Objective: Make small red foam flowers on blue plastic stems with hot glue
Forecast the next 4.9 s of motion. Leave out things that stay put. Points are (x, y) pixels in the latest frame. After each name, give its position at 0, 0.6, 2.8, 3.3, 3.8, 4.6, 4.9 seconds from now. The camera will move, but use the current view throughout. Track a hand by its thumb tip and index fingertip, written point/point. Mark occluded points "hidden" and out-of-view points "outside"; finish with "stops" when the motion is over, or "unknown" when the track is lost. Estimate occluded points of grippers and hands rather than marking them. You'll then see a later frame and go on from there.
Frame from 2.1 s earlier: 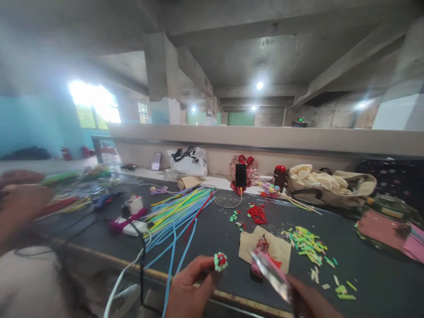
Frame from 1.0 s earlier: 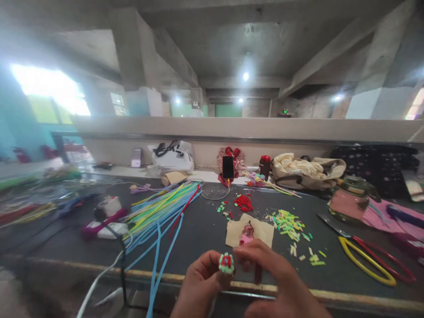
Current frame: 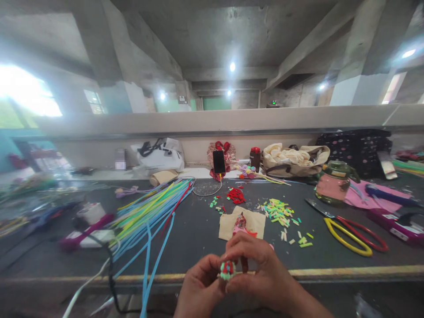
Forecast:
red and green flower on blue stem: (227, 269) (229, 270) hidden (227, 198) (227, 211) (224, 231) (225, 233)

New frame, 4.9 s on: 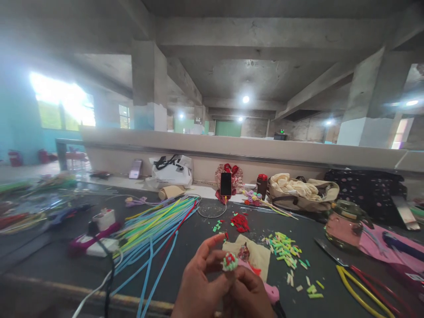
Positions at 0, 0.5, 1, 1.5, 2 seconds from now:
red and green flower on blue stem: (230, 261) (228, 264) (228, 269) (227, 267) (241, 254)
left hand: (234, 270)/(225, 241) (230, 278)/(228, 259) (233, 277)/(230, 264) (231, 280)/(228, 257) (240, 275)/(238, 268)
right hand: (228, 278)/(225, 290) (226, 280)/(227, 294) (223, 282)/(223, 294) (225, 281)/(225, 295) (238, 270)/(233, 285)

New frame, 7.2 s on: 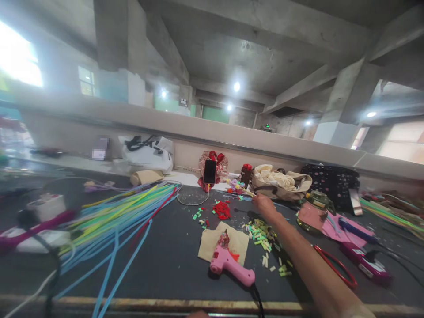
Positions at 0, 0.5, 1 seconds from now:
red and green flower on blue stem: (241, 199) (239, 203) (235, 208)

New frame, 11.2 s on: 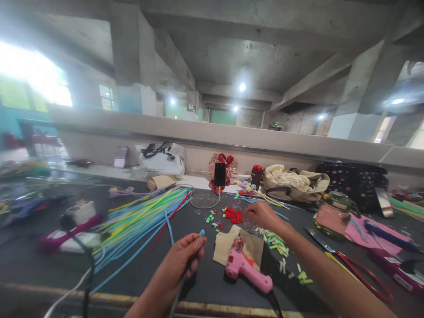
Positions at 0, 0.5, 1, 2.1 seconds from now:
left hand: (206, 238)/(202, 248) (208, 241)/(204, 248) (207, 242)/(203, 249) (215, 235)/(211, 237)
right hand: (244, 214)/(245, 218) (232, 210)/(231, 208) (237, 204)/(234, 204) (215, 225)/(217, 225)

